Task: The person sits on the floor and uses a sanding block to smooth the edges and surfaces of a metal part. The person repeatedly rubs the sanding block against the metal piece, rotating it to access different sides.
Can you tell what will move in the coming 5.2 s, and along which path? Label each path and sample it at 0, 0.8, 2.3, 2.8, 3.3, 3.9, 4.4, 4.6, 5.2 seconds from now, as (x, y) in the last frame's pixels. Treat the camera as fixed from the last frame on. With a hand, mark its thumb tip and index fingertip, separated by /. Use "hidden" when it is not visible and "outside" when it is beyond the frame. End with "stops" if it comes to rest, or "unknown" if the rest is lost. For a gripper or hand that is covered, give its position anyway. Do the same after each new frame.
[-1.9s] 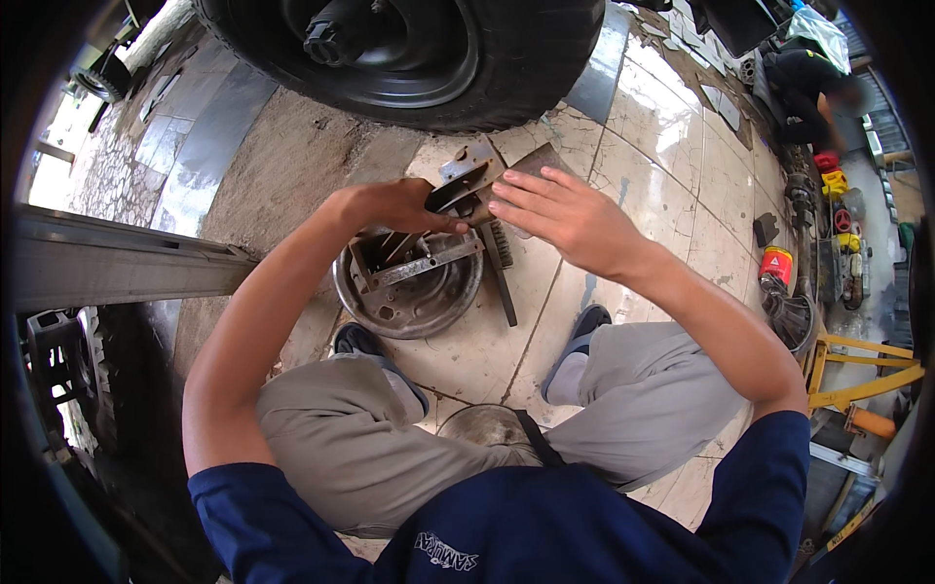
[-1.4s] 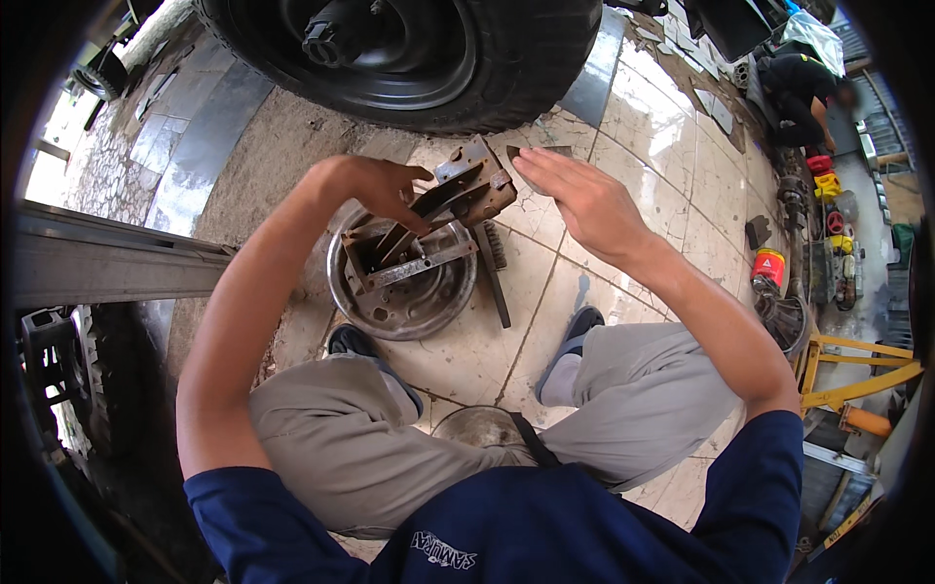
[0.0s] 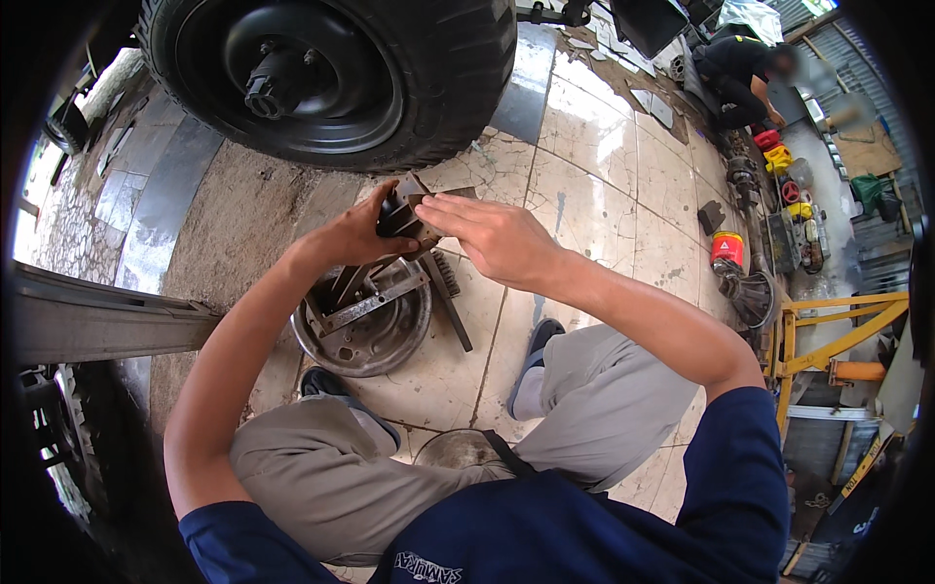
rusty metal bracket assembly: (371, 260) (383, 274) (385, 267) (383, 269) (379, 271) (378, 268) (388, 267) (387, 269) (381, 262)
brown sandpaper sheet: (446, 201) (447, 195) (428, 187) (427, 191) (411, 204) (420, 177) (450, 203) (453, 219) (464, 202)
left hand: (416, 250)/(391, 183) (418, 242)/(399, 203) (407, 224)/(402, 217) (406, 228)/(395, 219) (387, 246)/(397, 236) (379, 247)/(389, 253) (365, 249)/(376, 251) (349, 267)/(370, 259) (403, 276)/(376, 259)
right hand: (465, 228)/(425, 205) (470, 226)/(427, 203) (460, 220)/(413, 202) (466, 215)/(414, 197) (442, 220)/(409, 214) (431, 202)/(410, 199) (506, 218)/(454, 210) (497, 242)/(455, 221) (492, 237)/(460, 212)

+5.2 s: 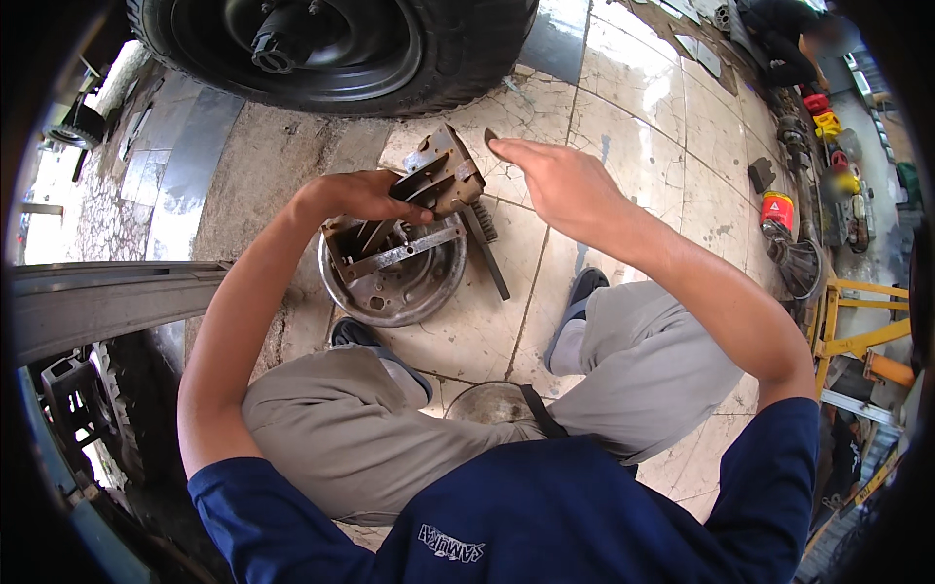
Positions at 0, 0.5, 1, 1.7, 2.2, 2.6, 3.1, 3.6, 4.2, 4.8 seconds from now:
brown sandpaper sheet: (494, 142) (468, 139) (465, 135) (467, 150) (476, 140) (459, 145) (485, 147) (471, 151) (466, 162) (472, 153)
left hand: (431, 222)/(405, 206) (439, 227)/(416, 233) (436, 227)/(411, 231) (431, 230)/(411, 230) (422, 229)/(403, 221) (426, 235)/(404, 208) (430, 233)/(409, 202) (427, 229)/(409, 204) (425, 242)/(404, 215) (427, 233)/(403, 212)
right hand: (527, 178)/(490, 152) (506, 174)/(465, 142) (510, 168)/(466, 142) (502, 185)/(461, 153) (491, 176)/(453, 138) (479, 176)/(450, 149) (488, 175)/(455, 136) (493, 182)/(463, 149) (496, 194)/(458, 159) (505, 188)/(469, 151)

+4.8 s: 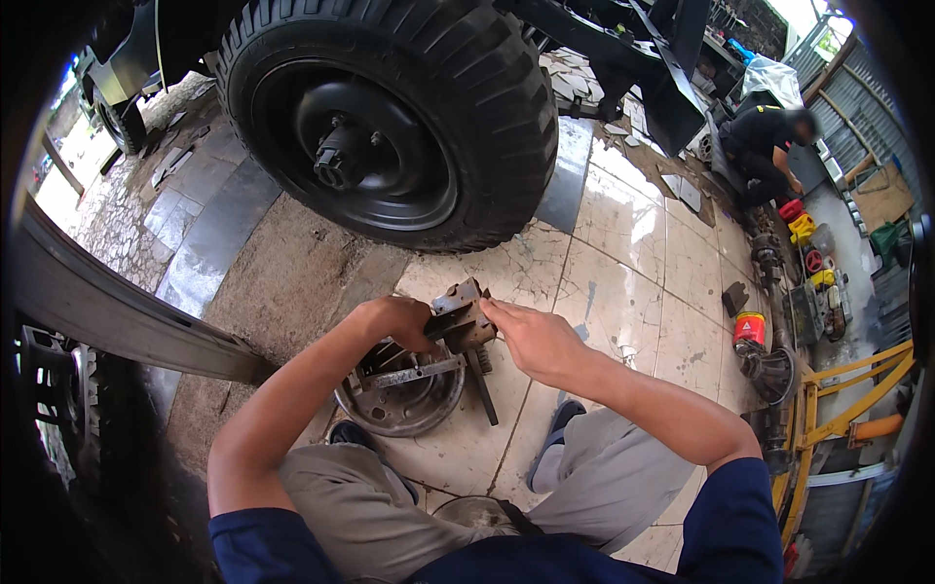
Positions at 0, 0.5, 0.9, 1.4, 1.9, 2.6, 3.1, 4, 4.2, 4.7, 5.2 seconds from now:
brown sandpaper sheet: (486, 298) (488, 298) (484, 294) (494, 293) (476, 305) (488, 309) (492, 309) (502, 295) (500, 290) (503, 312) (502, 297)
left hand: (438, 358)/(416, 336) (435, 362)/(413, 334) (442, 361)/(420, 338) (439, 377)/(422, 345) (428, 388)/(411, 359) (426, 383)/(410, 357) (433, 371)/(410, 351) (431, 367)/(418, 338) (427, 371)/(412, 337) (425, 374)/(407, 341) (426, 369)/(417, 339)
right hand: (510, 330)/(484, 296) (505, 328)/(486, 298) (504, 329)/(479, 296) (499, 321)/(479, 289) (497, 344)/(473, 307) (497, 346)/(469, 314) (498, 347)/(468, 317) (513, 331)/(479, 305) (512, 332)/(479, 306) (508, 343)/(478, 318) (502, 334)/(471, 315)

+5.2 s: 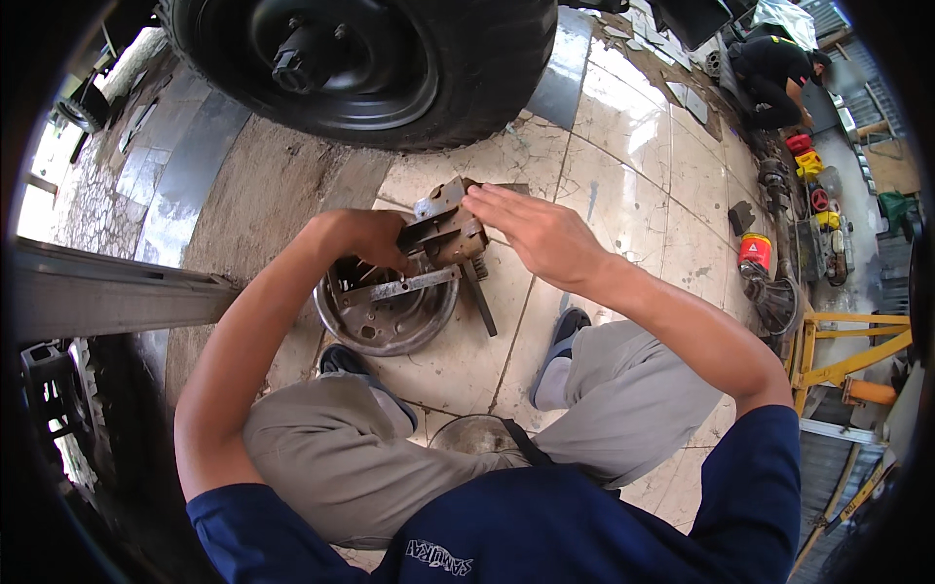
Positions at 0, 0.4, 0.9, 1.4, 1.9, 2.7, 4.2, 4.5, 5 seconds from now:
brown sandpaper sheet: (497, 191) (478, 203) (494, 192) (477, 191) (476, 190) (496, 190) (488, 199) stops
left hand: (414, 280)/(403, 246) (425, 270)/(414, 250) (438, 249)/(418, 248) (419, 262)/(408, 247) (431, 250)/(405, 226) (443, 215)/(427, 163) (460, 255)/(453, 184) (449, 276)/(441, 196) (447, 269)/(440, 183)
right hand: (498, 234)/(460, 213) (506, 230)/(464, 208) (510, 223)/(470, 201) (492, 228)/(453, 207) (493, 223)/(456, 202) (505, 219)/(473, 194) (491, 243)/(458, 214) (488, 250)/(449, 230) (489, 241)/(451, 218)

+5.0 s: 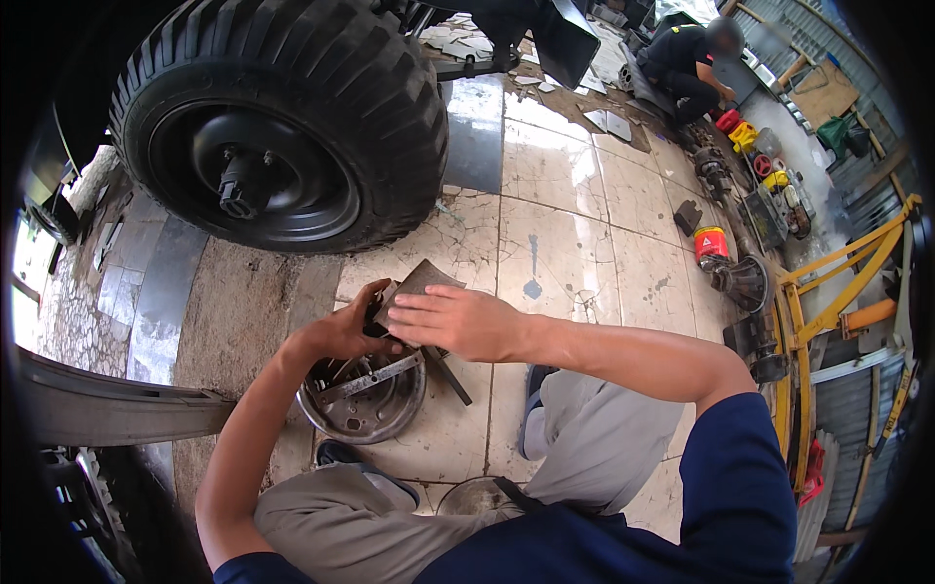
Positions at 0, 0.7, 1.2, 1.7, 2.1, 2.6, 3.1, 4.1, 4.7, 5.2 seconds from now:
brown sandpaper sheet: (418, 289) (425, 268) (408, 287) (412, 278) (400, 285) (405, 277) (418, 261) (410, 278) (411, 317) (411, 316)
left hand: (401, 356)/(381, 280) (402, 361)/(374, 293) (392, 316)/(374, 293) (384, 306)/(386, 291) (378, 313)/(376, 298) (384, 313)/(380, 297) (386, 313)/(381, 298) (386, 373)/(371, 347) (380, 372)/(366, 352) (382, 379)/(369, 356)
right hand: (429, 324)/(392, 312) (443, 299)/(410, 282) (433, 310)/(396, 292) (431, 299)/(396, 283) (425, 316)/(387, 301) (431, 294)/(397, 279) (432, 292)/(399, 277) (435, 319)/(394, 314) (438, 347)/(396, 343) (441, 340)/(401, 329)

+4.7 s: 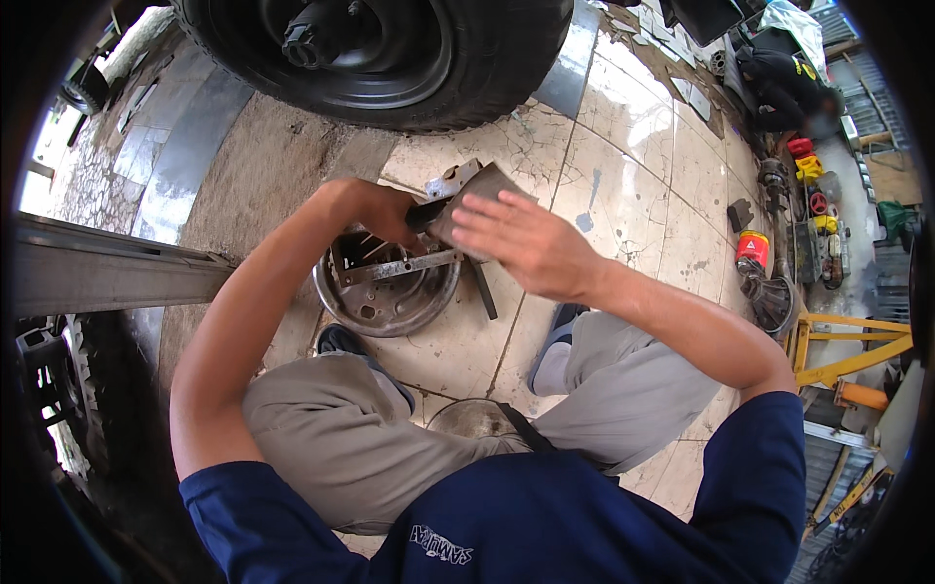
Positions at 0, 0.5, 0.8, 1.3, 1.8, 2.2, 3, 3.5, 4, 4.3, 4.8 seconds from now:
brown sandpaper sheet: (481, 204) (481, 204) (491, 194) (484, 197) (476, 201) (486, 163) (482, 162) (482, 176) (490, 177) (491, 172) (492, 164)
right hand: (499, 245)/(457, 229) (505, 239)/(468, 215) (511, 232)/(476, 205) (504, 234)/(463, 219) (503, 228)/(460, 212) (502, 221)/(458, 199) (506, 216)/(458, 202) (524, 215)/(482, 187) (520, 222)/(480, 195) (525, 218)/(479, 194) (522, 208)/(483, 183)

